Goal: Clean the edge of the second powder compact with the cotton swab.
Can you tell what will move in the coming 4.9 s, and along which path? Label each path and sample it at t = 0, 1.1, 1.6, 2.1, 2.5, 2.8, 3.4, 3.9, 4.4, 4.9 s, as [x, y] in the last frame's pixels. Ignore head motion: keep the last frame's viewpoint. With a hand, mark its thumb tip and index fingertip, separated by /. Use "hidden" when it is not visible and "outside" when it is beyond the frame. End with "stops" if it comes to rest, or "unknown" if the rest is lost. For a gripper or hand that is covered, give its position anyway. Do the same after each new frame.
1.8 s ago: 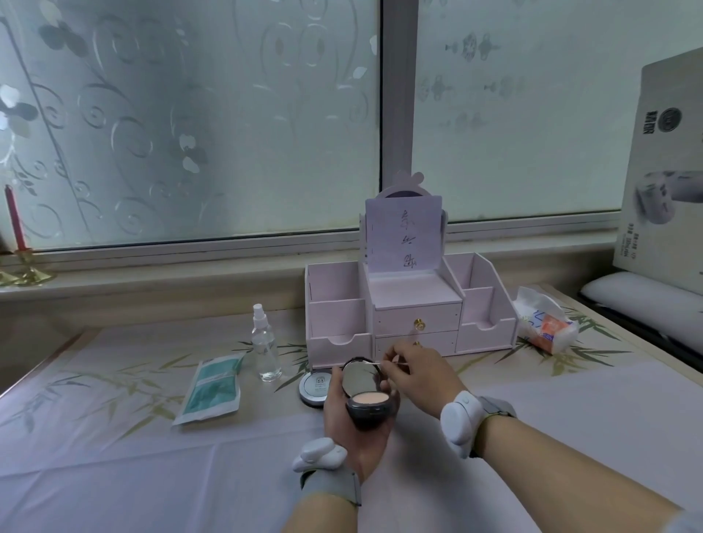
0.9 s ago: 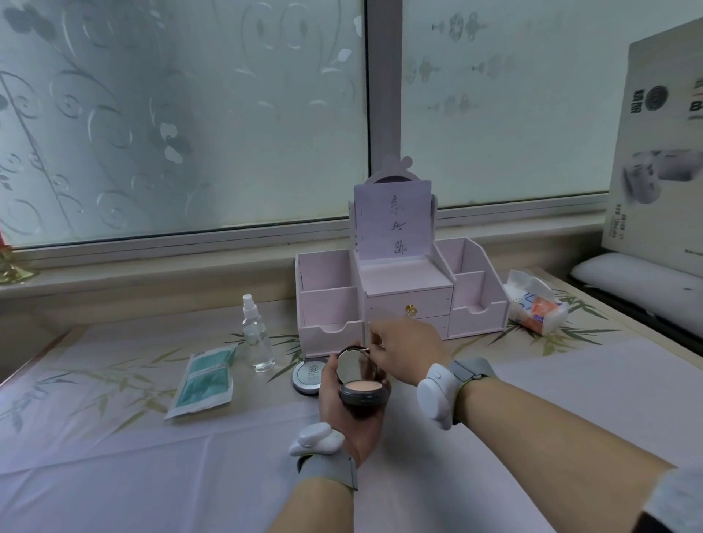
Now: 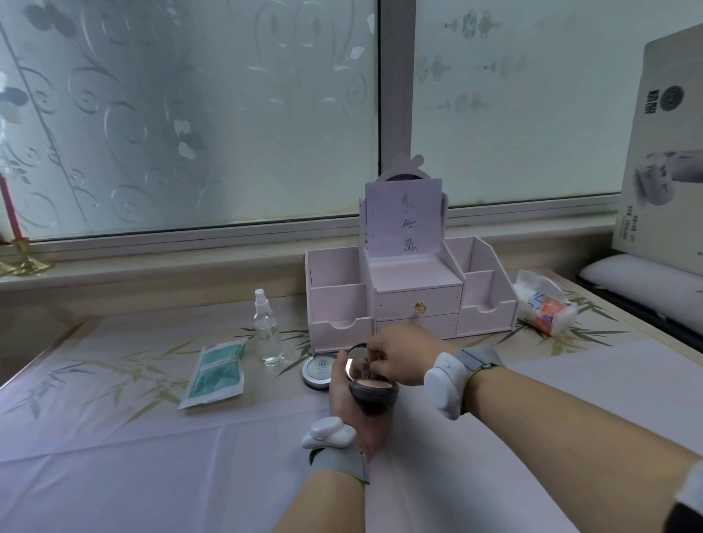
cotton swab: hidden [382, 350] [377, 352] [365, 350] [355, 349] [370, 344] [388, 356] [380, 352] [372, 349] [364, 345]
left hand: [356, 349]/[372, 356] [359, 347]/[379, 345] [359, 346]/[376, 357] [355, 350]/[379, 352] [354, 350]/[378, 347] [360, 347]/[382, 342] [358, 349]/[380, 352] [354, 350]/[377, 348] [351, 351]/[379, 347] [356, 349]/[375, 341]
right hand: [373, 361]/[373, 361] [394, 339]/[392, 341] [382, 361]/[391, 367] [370, 365]/[381, 366] [355, 347]/[359, 348] [376, 330]/[378, 333] [392, 349]/[396, 352] [372, 363]/[377, 365] [361, 364]/[367, 365] [368, 333]/[372, 334]

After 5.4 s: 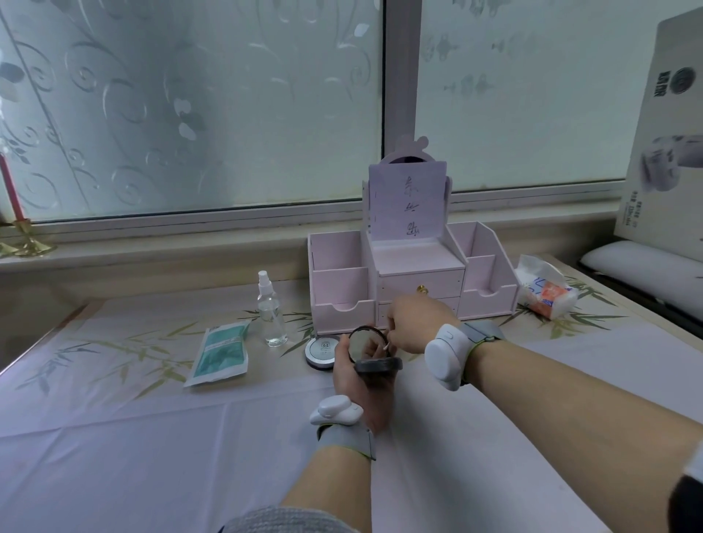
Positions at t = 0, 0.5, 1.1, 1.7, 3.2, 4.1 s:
black powder compact with mirror: [373, 355] [374, 357] [373, 361] [377, 362] [375, 360] [395, 356]
cotton swab: [387, 345] hidden hidden hidden [395, 336] [425, 336]
left hand: [356, 332]/[380, 332] [366, 340]/[373, 350] [367, 341]/[375, 341] [361, 330]/[382, 332] [361, 330]/[389, 330] [369, 323]/[391, 339]
right hand: [388, 329]/[396, 332] [382, 343]/[387, 348] [383, 353]/[386, 354] [382, 345]/[386, 353] [398, 331]/[402, 336] [432, 339]/[423, 354]

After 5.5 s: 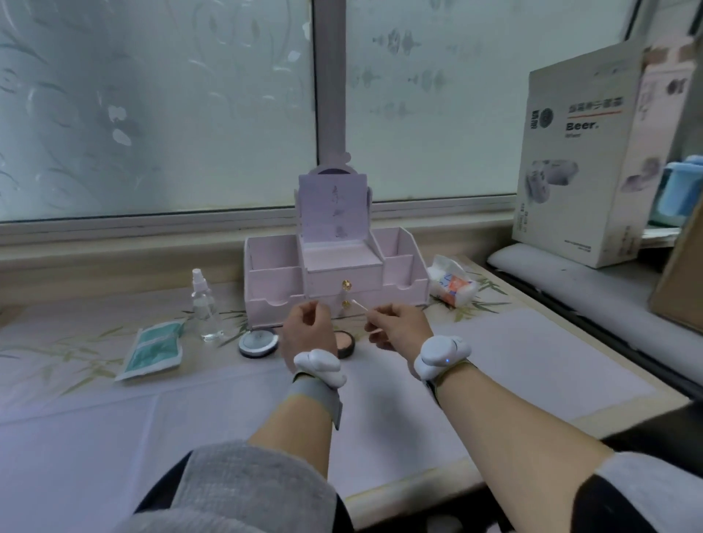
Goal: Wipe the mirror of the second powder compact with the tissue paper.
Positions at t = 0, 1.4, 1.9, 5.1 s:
cotton swab: [361, 307] [582, 528] hidden hidden
left hand: [318, 303]/[323, 304] outside/[551, 531] [529, 532]/[518, 528] unknown
right hand: [367, 314]/[368, 319] outside/[582, 530] outside unknown

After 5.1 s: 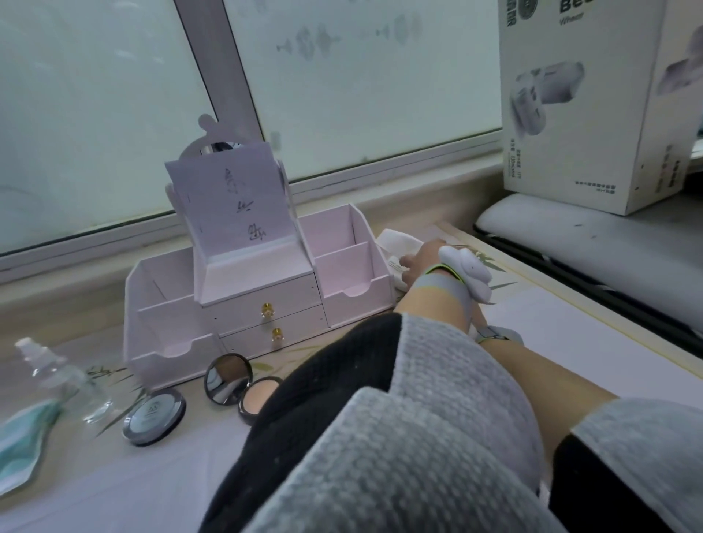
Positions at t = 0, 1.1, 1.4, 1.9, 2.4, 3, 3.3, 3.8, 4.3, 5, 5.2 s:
black powder compact with mirror: [248, 391] [248, 391] [248, 391] [248, 391] [264, 407] [250, 421] [244, 416] [244, 389] [248, 395] [239, 395] [231, 388]
white tissue sheet: hidden [397, 282] [279, 323] [266, 330] [249, 367] [232, 371] [227, 359] [256, 361] [247, 368] [248, 364] [254, 369]

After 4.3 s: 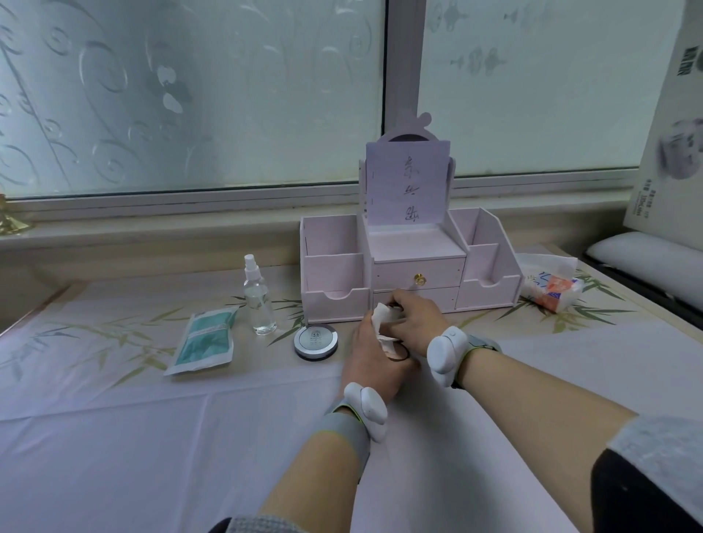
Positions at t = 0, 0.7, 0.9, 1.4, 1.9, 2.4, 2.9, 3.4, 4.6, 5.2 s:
black powder compact with mirror: [393, 344] [391, 341] [388, 333] [389, 336] [391, 342] [385, 334] [386, 333] [380, 333] stops
white tissue sheet: [384, 324] [385, 321] [390, 327] [387, 330] [383, 320] [400, 303] [398, 314] [386, 300] [388, 314] [392, 298]
left hand: [415, 350]/[397, 314] [407, 357]/[360, 299] [410, 355]/[360, 298] [407, 358]/[364, 299] [417, 356]/[365, 304] [405, 355]/[387, 325] [408, 355]/[383, 324] [403, 345]/[377, 323] [407, 347]/[378, 322] [396, 348]/[374, 321]
right hand: [384, 326]/[385, 312] [393, 320]/[384, 310] [398, 329]/[384, 314] [389, 332]/[388, 317] [381, 321]/[392, 316] [407, 301]/[401, 302] [397, 320]/[395, 297] [389, 298]/[391, 298] [385, 320]/[384, 296] [396, 295]/[395, 305]

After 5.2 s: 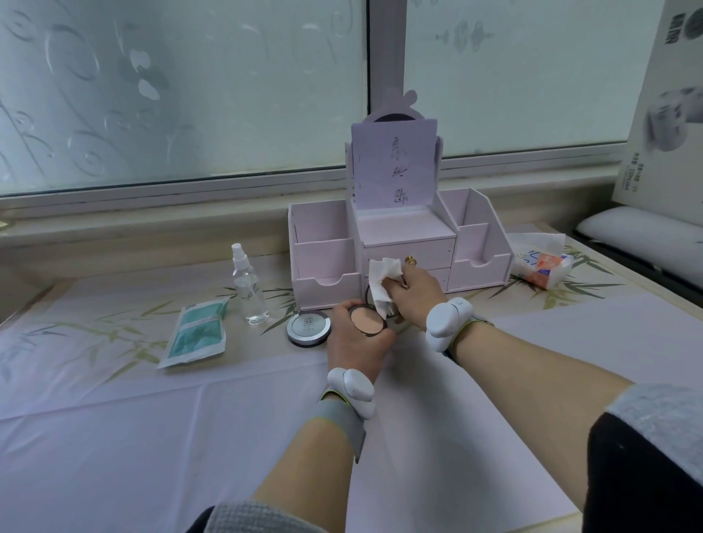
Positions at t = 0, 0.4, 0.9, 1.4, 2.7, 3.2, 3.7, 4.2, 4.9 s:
white tissue sheet: [383, 281] [381, 298] [369, 288] [383, 289] [405, 329] [414, 342] [439, 356] [418, 355] [412, 365]
left hand: [389, 331]/[366, 306] [398, 322]/[362, 304] [397, 328]/[366, 305] [398, 325]/[360, 304] [397, 317]/[352, 294] [359, 316]/[352, 296] [355, 308]/[342, 291] [377, 305]/[357, 298] [382, 319]/[355, 304]
right hand: [388, 278]/[387, 289] [392, 306]/[374, 275] [372, 292]/[380, 283] [391, 290]/[382, 289] [408, 304]/[379, 303] [411, 312]/[376, 311] [393, 305]/[391, 315] [379, 300]/[382, 302] [376, 304]/[382, 309]

